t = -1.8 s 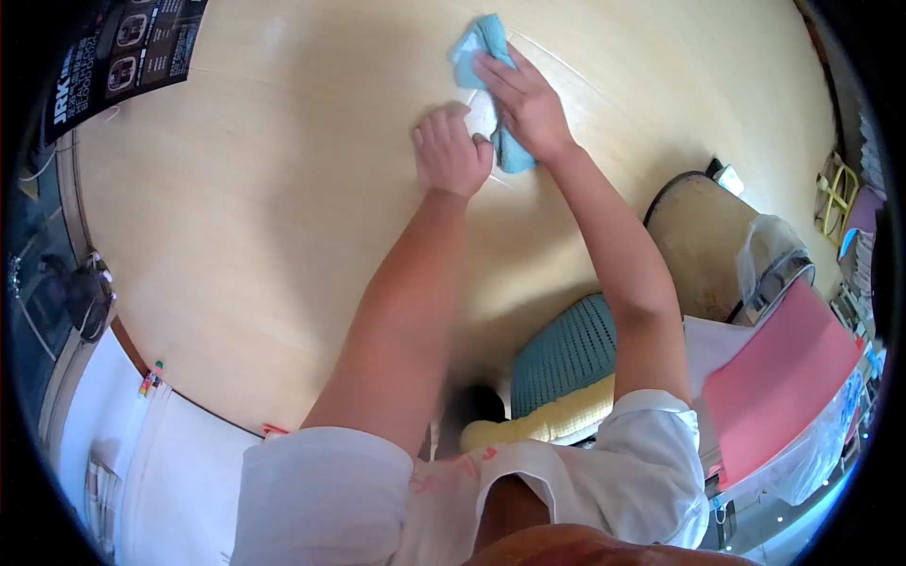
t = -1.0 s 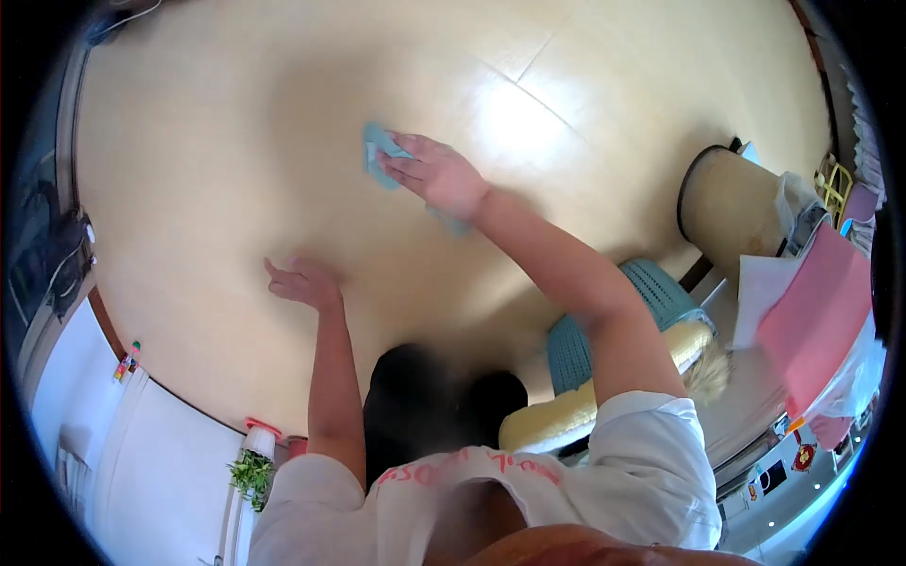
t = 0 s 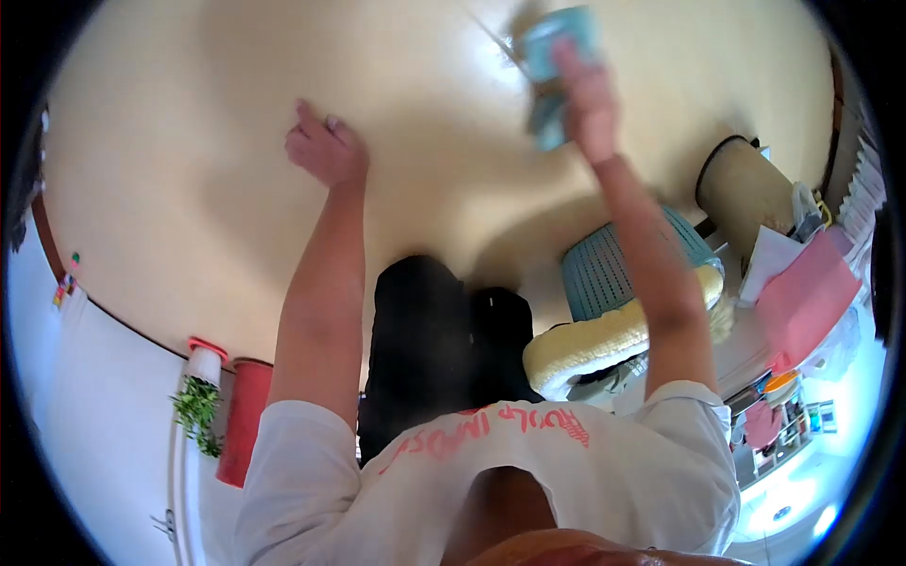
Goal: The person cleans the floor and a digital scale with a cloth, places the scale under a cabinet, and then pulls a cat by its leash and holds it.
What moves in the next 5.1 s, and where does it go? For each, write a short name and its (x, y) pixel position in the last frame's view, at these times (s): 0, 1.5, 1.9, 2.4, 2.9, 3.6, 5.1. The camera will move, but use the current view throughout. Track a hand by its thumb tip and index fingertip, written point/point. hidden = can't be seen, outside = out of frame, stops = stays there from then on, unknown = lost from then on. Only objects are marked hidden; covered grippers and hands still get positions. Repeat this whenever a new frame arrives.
light blue cloth: (553, 71) (397, 210) (325, 302) (381, 358) (401, 382) stops
left hand: (334, 121)/(300, 104) (348, 352)/(345, 341) (338, 351)/(334, 339) (336, 362)/(333, 352) (371, 400)/(365, 395) (358, 386)/(355, 380) (389, 386)/(379, 371)
right hand: (564, 81)/(548, 51) (396, 204)/(392, 187) (327, 296)/(310, 287) (367, 357)/(351, 331) (387, 383)/(369, 365) (389, 377)/(372, 360) (391, 370)/(377, 363)

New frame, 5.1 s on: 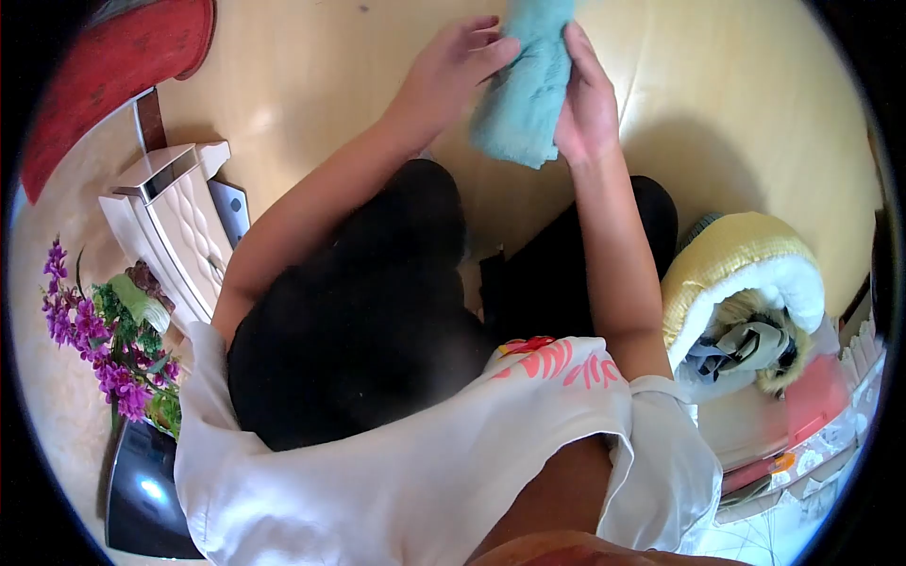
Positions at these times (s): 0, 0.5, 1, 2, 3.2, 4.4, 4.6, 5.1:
light blue cloth: (525, 85) (486, 65) (509, 65) (495, 67) (715, 95) (592, 55) (618, 118) (686, 104)
left hand: (508, 50)/(501, 29) (460, 23)/(466, 19) (456, 17)/(480, 11) (493, 78)/(472, 20) (353, 11)/(357, 5) (345, 41)/(352, 38) (356, 59)/(362, 57) (357, 48)/(365, 62)
right hand: (576, 31)/(538, 11) (542, 43)/(524, 31) (565, 35)/(557, 33) (502, 69)/(515, 21) (696, 106)/(710, 103) (581, 80)/(598, 62) (582, 125)/(605, 118) (649, 105)/(666, 99)

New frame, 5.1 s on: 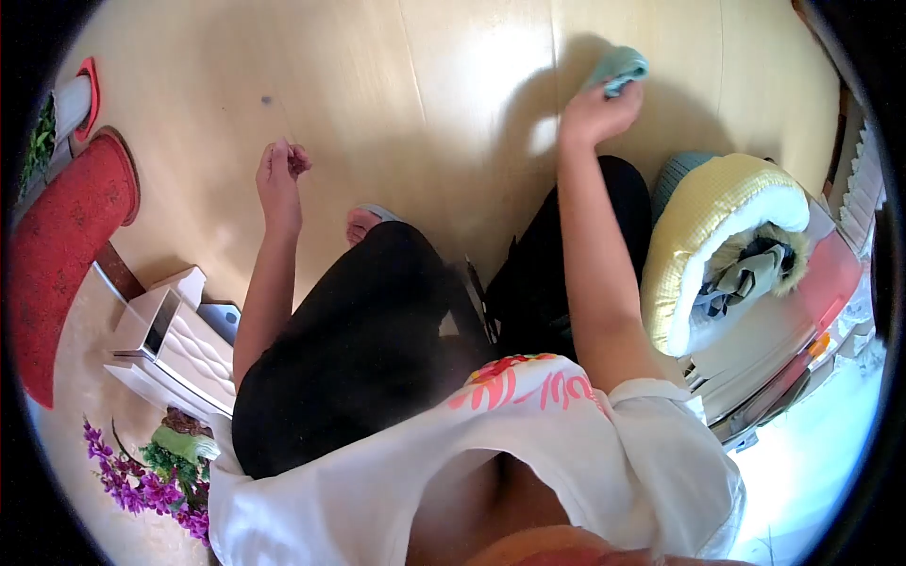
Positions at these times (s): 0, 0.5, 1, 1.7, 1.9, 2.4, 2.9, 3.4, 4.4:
light blue cloth: (619, 71) (424, 98) (405, 76) outside outside outside outside outside outside
left hand: (280, 143)/(294, 154) (271, 159)/(277, 161) (263, 109)/(251, 105) (224, 4)/(223, 6) outside outside (232, 63)/(237, 70) (211, 126)/(219, 129) (191, 150)/(203, 156)
right hand: (582, 85)/(597, 73) (446, 120)/(447, 93) (432, 97)/(416, 74) (585, 2)/(595, 2) (584, 5)/(596, 5) (589, 6)/(603, 7) outside outside outside

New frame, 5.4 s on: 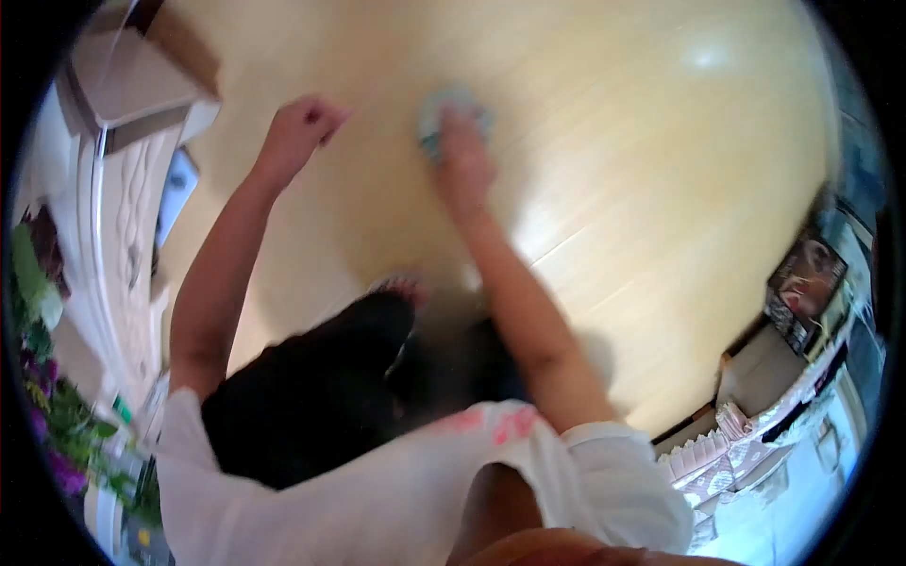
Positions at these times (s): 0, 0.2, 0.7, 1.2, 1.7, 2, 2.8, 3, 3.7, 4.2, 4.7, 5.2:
light blue cloth: (450, 122) (446, 83) (410, 101) (580, 168) (472, 134) (464, 66) (372, 104) (303, 185) (247, 218) (283, 113) (395, 60) (245, 175)
white digital scale: (176, 194) (176, 194) (176, 194) (176, 194) (176, 194) (176, 194) (176, 194) (176, 194) (182, 190) (177, 237) (185, 294) (184, 360)
left hand: (344, 111)/(332, 126) (320, 117)/(312, 129) (305, 157)/(292, 172) (261, 173)/(269, 195) (259, 207)/(269, 205) (260, 210)/(261, 214) (238, 176)/(244, 185) (212, 201)/(216, 203) (169, 220)/(178, 216) (179, 267)/(187, 270) (185, 313)/(189, 310) (187, 374)/(192, 369)
right hand: (457, 141)/(455, 105) (472, 106)/(459, 67) (440, 119)/(417, 88) (567, 176)/(594, 162) (486, 146)/(484, 113) (467, 95)/(467, 67) (392, 125)/(364, 101) (326, 189)/(295, 179) (264, 219)/(237, 214) (297, 129)/(279, 113) (405, 70)/(401, 42) (258, 185)/(244, 175)

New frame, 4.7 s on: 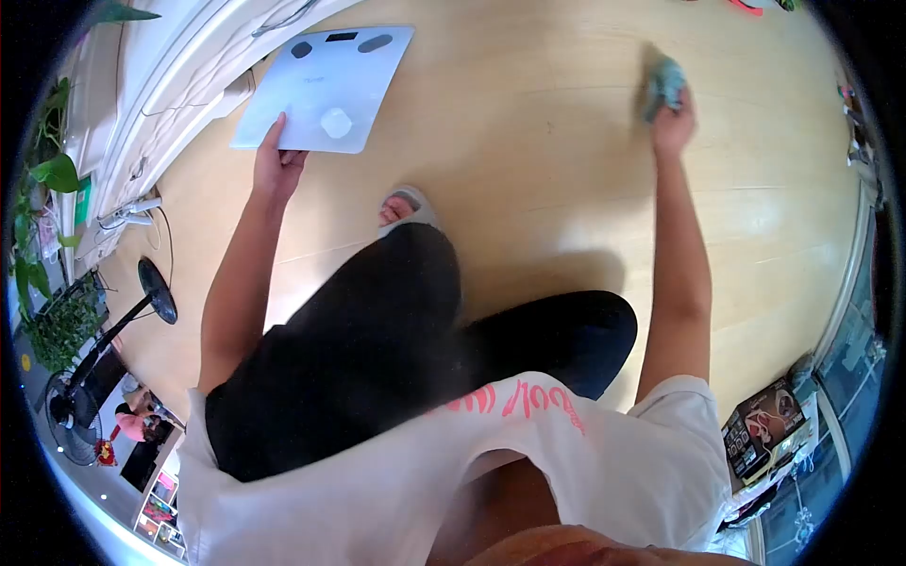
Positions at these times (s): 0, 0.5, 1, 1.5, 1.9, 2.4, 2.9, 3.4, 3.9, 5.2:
light blue cloth: (662, 86) (484, 48) (450, 7) (393, 8) (289, 113) (279, 128) (270, 143) (396, 80) (429, 113) (412, 146)
white digital scale: (326, 89) (253, 160) (204, 215) (203, 226) (186, 223) (191, 229) (170, 228) (221, 211) (267, 189) (285, 195)
left hand: (282, 118)/(287, 118) (222, 188)/(231, 188) (188, 237)/(192, 240) (187, 260)/(193, 260) (177, 261)/(180, 262) (182, 266)/(186, 267) (173, 260)/(176, 259) (203, 253)/(203, 245) (230, 228)/(233, 219) (266, 239)/(261, 238)
right hand: (667, 98)/(673, 80) (488, 66)/(481, 48) (437, 19)/(442, 3) (388, 14)/outside (309, 105)/(280, 104) outside (292, 139)/(266, 131) (395, 83)/(393, 70) (445, 107)/(408, 104) (433, 155)/(403, 131)

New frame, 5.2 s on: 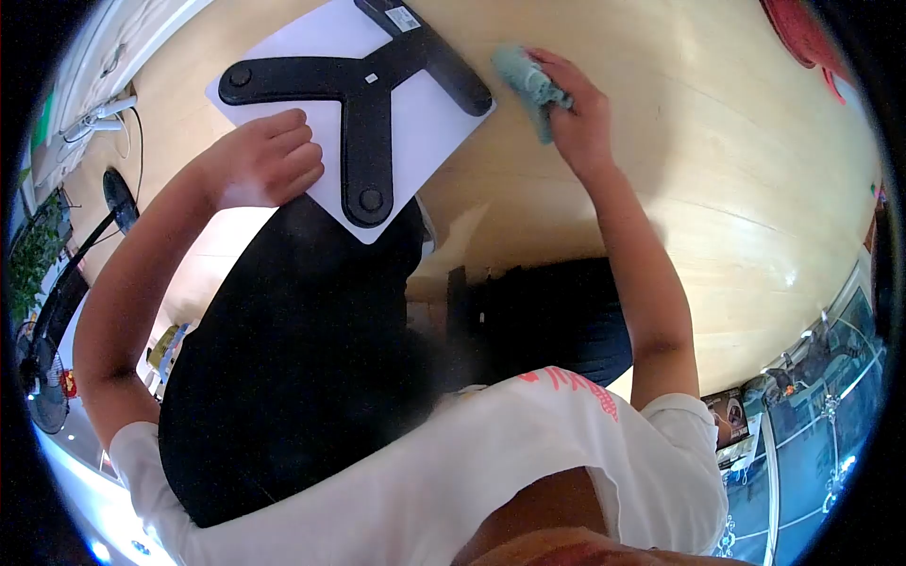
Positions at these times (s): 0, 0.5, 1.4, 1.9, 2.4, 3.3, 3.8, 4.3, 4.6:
light blue cloth: (531, 86) (497, 124) (480, 154) (492, 152) (468, 17) outside (335, 19) (284, 62) (284, 58)
left hand: (298, 166)/(293, 166) (308, 174)/(312, 172) (308, 173)/(320, 159) (308, 170)/(319, 160) (305, 177)/(312, 171) (314, 179)/(326, 164) stops
right hand: (551, 105)/(528, 65) (540, 140)/(505, 101) (516, 180)/(482, 145) (532, 172)/(497, 145) (483, 2)/outside outside (351, 13)/(314, 3) (335, 34)/(284, 37) (343, 35)/(283, 37)

